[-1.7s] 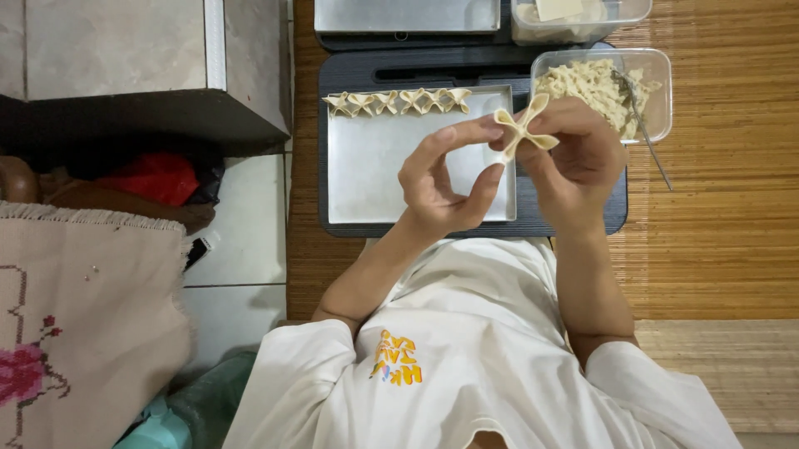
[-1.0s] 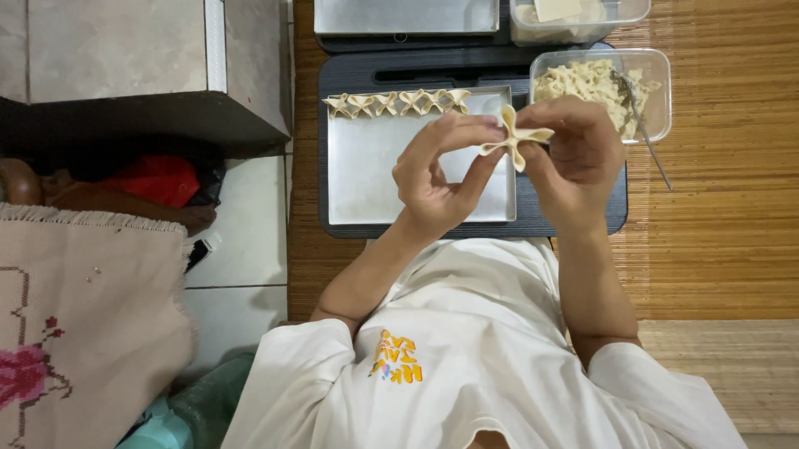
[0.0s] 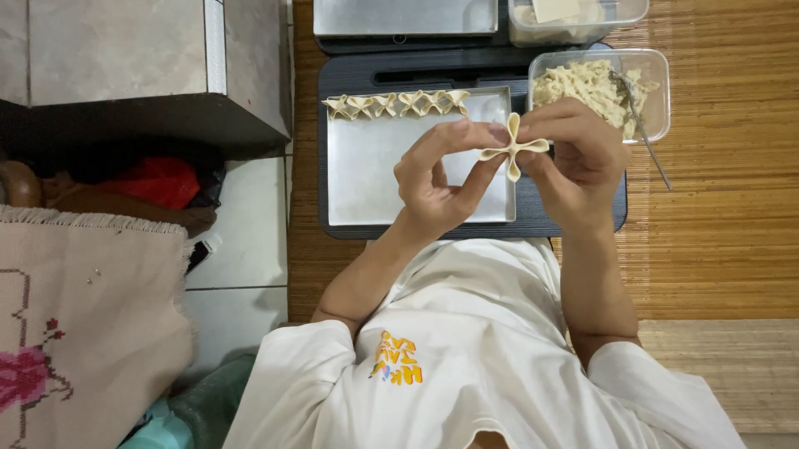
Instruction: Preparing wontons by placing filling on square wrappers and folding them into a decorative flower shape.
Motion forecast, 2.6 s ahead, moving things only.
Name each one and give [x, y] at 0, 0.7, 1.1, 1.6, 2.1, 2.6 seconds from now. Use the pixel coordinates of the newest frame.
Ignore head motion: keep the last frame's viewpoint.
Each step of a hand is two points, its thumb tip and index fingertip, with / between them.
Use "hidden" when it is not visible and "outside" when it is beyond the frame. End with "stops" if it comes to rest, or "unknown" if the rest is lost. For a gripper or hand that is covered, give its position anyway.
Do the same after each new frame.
flower-shaped folded wonton: [513, 147] [522, 131] [515, 147] [484, 147] [474, 156] [480, 147]
left hand: [507, 151]/[470, 116] [501, 160]/[463, 122] [508, 151]/[457, 104] [478, 152]/[441, 120] [435, 180]/[431, 154] [428, 186]/[431, 163]
right hand: [516, 148]/[518, 133] [511, 139]/[525, 131] [519, 145]/[520, 134] [487, 152]/[487, 133] [483, 160]/[477, 147] [489, 153]/[484, 140]

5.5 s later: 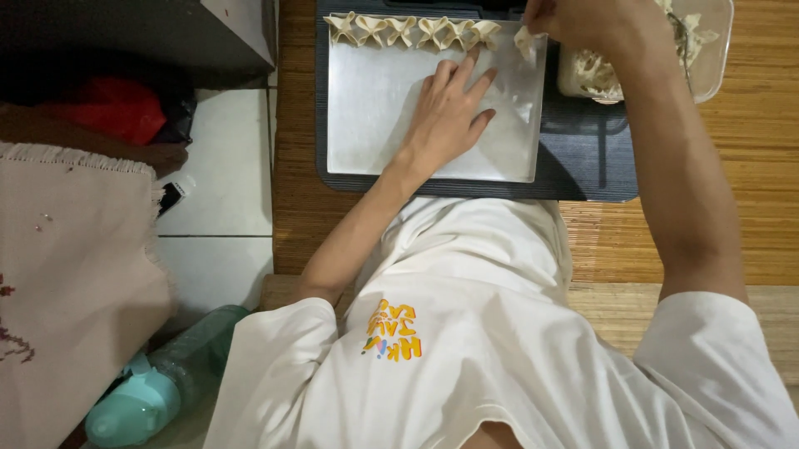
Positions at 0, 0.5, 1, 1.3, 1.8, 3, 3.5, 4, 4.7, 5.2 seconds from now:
left hand: [491, 111]/[493, 72] [490, 109]/[491, 73] [490, 110]/[490, 75] [489, 108]/[489, 74] [487, 107]/[488, 72] [487, 106]/[489, 71] [505, 120]/[509, 87] [534, 104]/[532, 45] [528, 96]/[521, 39] [527, 90]/[516, 34]

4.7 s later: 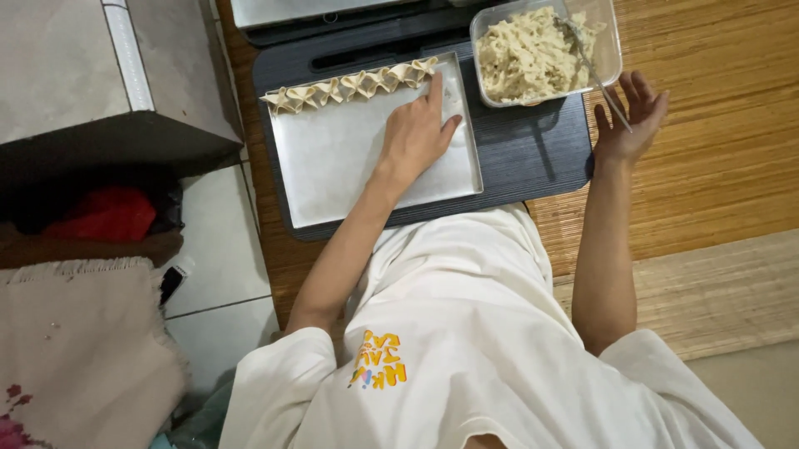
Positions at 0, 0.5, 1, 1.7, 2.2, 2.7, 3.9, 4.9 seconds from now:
left hand: [460, 117]/[438, 70] [458, 111]/[433, 67] [461, 87]/[455, 68] outside outside outside outside [451, 113]/[431, 42]
right hand: [669, 93]/[632, 75] [660, 90]/[627, 74] [663, 86]/[633, 70] [650, 91]/[626, 77] [640, 90]/[620, 78] [637, 91]/[617, 78] [636, 92]/[613, 83] [793, 101]/[772, 83]

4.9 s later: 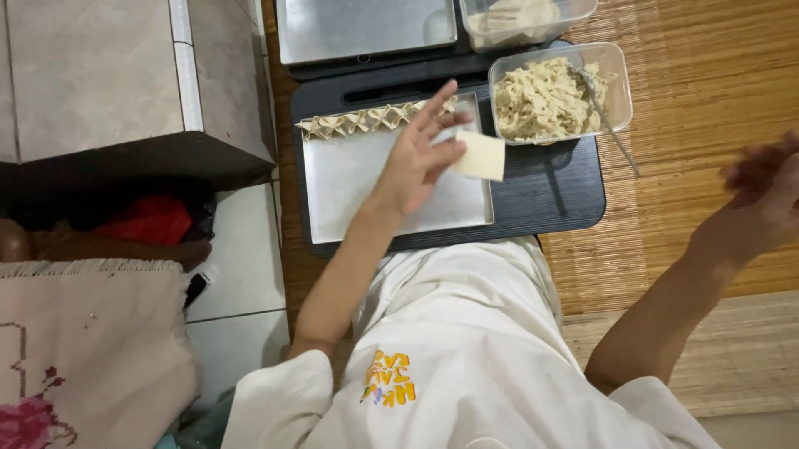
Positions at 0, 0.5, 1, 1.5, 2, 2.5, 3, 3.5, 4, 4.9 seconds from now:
square wonton wrapper: [479, 156] [491, 178] [457, 165] [442, 178] [448, 180] [446, 188] [450, 183] [456, 185] [462, 171] [490, 133]
metal fork: [603, 118] [603, 118] [603, 118] [603, 118] [605, 112] [660, 97] [653, 114] [645, 111] [656, 99] [575, 139]
left hand: [468, 149]/[453, 85] [477, 175]/[467, 116] [425, 132]/[477, 111] [448, 156]/[465, 133] [451, 155]/[472, 144] [449, 156]/[466, 151] [458, 177]/[459, 149] [461, 183]/[470, 151] [463, 163]/[472, 133] [471, 107]/[506, 73]
right hand: outside/[784, 137] [514, 175]/[510, 176] [458, 190]/[465, 171] [611, 172]/[643, 142] [622, 144]/[618, 133] [692, 95]/[666, 92] [699, 103]/[662, 110] [689, 104]/[655, 109] [706, 107]/[677, 105] [622, 148]/[608, 148]

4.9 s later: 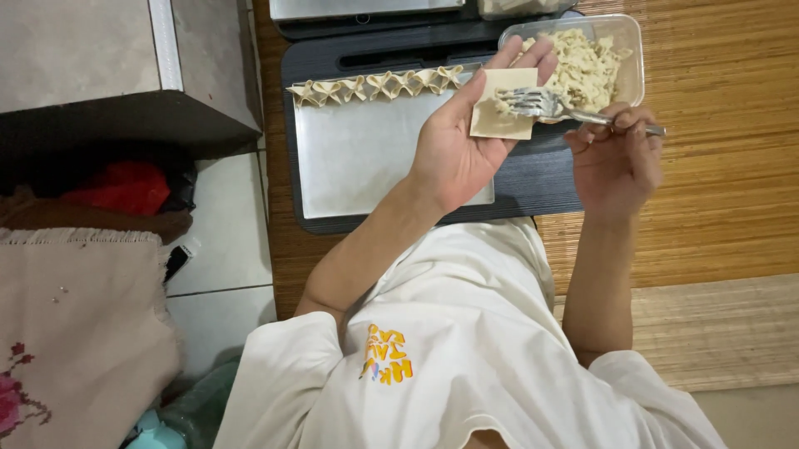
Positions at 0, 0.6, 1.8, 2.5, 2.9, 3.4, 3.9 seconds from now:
square wonton wrapper: [503, 104] [506, 106] [474, 79] [477, 60] [498, 71] [503, 73] [494, 66]
metal fork: [584, 116] [581, 115] [600, 102] [592, 111] [619, 101] [638, 91] [582, 105]
left hand: [486, 74]/[523, 38] [488, 74]/[521, 37] [458, 72]/[475, 24] [454, 54]/[460, 2] [473, 66]/outside [482, 73]/[484, 1] [473, 76]/outside
right hand: [635, 127]/[620, 127] [631, 123]/[623, 124] [654, 127]/[645, 127] [647, 127]/[643, 130] [675, 127]/[669, 126] [695, 124]/[691, 124] [634, 131]/[633, 130]

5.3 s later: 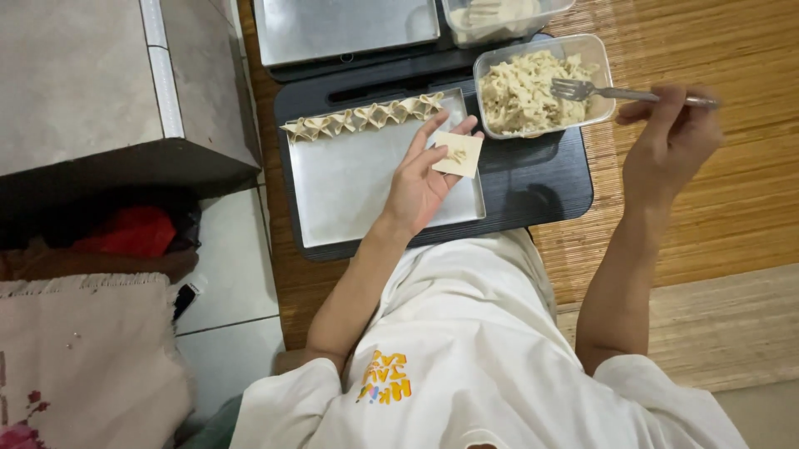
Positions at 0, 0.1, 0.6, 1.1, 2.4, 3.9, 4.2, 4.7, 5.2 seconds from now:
square wonton wrapper: [457, 155] [462, 155] [471, 148] [471, 132] [462, 93] [460, 78] [478, 77] [456, 76] [443, 70]
metal fork: [630, 95] [630, 94] [627, 92] [648, 99] [544, 121] [576, 107] [607, 100] [626, 71] [552, 99]
left hand: [447, 149]/[449, 114] [452, 150]/[454, 115] [462, 142]/[467, 110] [459, 125]/[463, 90] [441, 98]/[436, 42] [426, 100]/[427, 90] [446, 101]/[446, 47] [432, 91]/[451, 68] [422, 91]/[435, 73]
right hand: [678, 84]/[659, 93] [677, 80]/[657, 91] [674, 81]/[637, 92] [699, 92]/[663, 97] [590, 138]/[578, 135] [629, 133]/[623, 126] [666, 115]/[658, 117] [686, 96]/[682, 92] [603, 117]/[598, 112]

